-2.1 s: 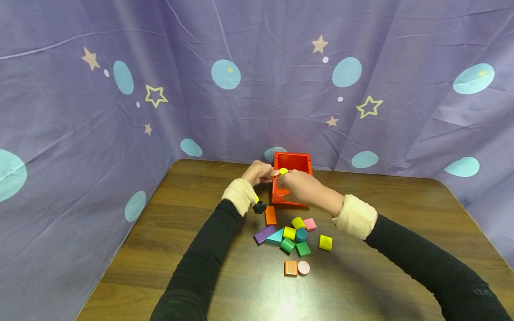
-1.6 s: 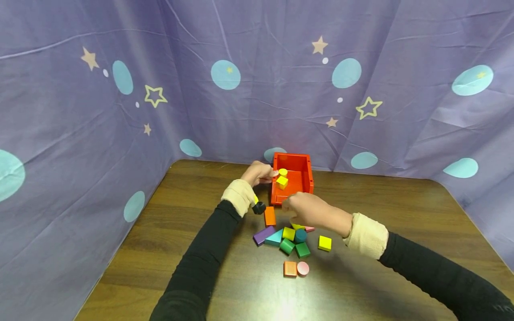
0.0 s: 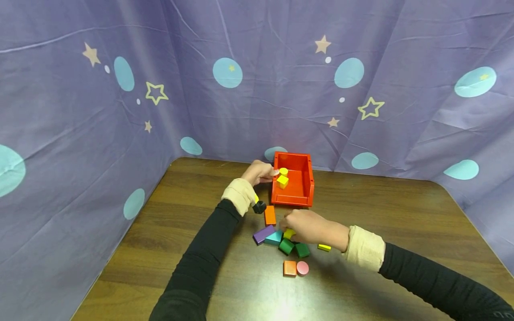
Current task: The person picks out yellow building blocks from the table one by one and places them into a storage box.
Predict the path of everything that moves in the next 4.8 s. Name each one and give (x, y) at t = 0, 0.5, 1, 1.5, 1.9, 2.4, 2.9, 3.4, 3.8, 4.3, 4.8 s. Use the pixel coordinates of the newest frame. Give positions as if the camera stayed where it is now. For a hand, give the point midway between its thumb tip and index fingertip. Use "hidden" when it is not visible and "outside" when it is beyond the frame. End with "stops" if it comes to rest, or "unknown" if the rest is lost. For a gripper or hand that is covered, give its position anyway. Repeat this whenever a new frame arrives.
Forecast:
yellow cube block: (289, 235) (290, 236) (290, 236) (290, 236) (290, 236) (290, 236) (290, 236) (291, 220) (292, 201) (293, 179) (293, 171)
right hand: (282, 236) (286, 237) (286, 235) (287, 237) (287, 237) (287, 238) (286, 239) (286, 225) (288, 205) (287, 183) (288, 176)

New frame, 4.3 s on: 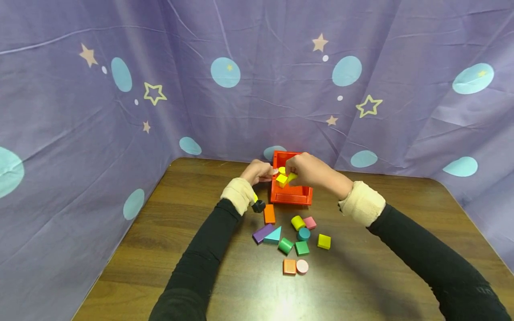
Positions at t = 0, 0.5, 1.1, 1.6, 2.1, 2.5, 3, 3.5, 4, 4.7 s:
yellow cube block: (292, 177) (292, 170) (292, 165) (291, 163) (291, 163) (291, 164) (290, 167) (293, 169) stops
right hand: (285, 182) (286, 175) (286, 168) (286, 164) (285, 163) (285, 163) (284, 163) (285, 163) (286, 164) (289, 160)

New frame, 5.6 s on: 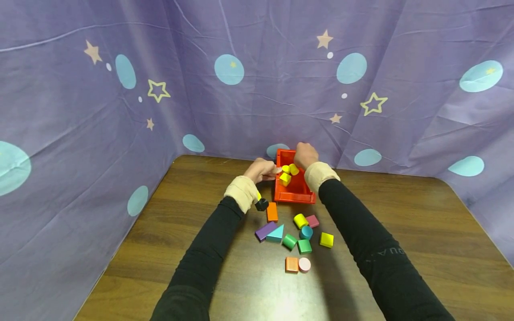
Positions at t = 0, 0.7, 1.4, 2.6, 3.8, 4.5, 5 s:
right hand: (292, 158) (290, 165) (290, 161) (292, 154) (291, 180) (292, 212) (291, 220)

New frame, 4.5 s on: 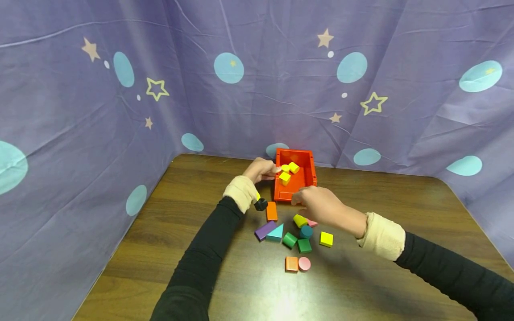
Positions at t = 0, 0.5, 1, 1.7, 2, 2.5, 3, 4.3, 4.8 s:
yellow cylinder block: (300, 221) (300, 221) (300, 221) (300, 221) (300, 220) (297, 219) (295, 220) (297, 214) (300, 193)
right hand: (292, 212) (291, 219) (292, 221) (293, 219) (293, 219) (292, 221) (287, 223) (288, 218) (292, 196)

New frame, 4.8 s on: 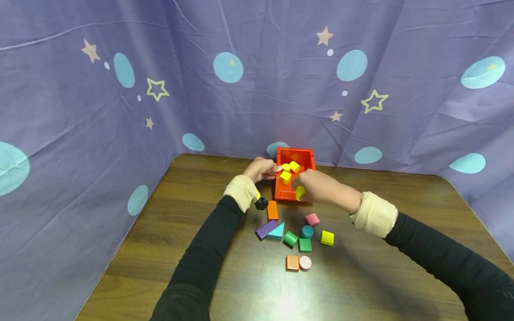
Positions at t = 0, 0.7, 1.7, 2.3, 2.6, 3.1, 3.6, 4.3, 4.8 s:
yellow cylinder block: (300, 192) (299, 170) (300, 164) (301, 164) (301, 164) (302, 165) (300, 165) (299, 172) (298, 175)
right hand: (292, 195) (292, 172) (293, 162) (293, 162) (291, 161) (290, 161) (290, 162) (292, 166) (291, 168)

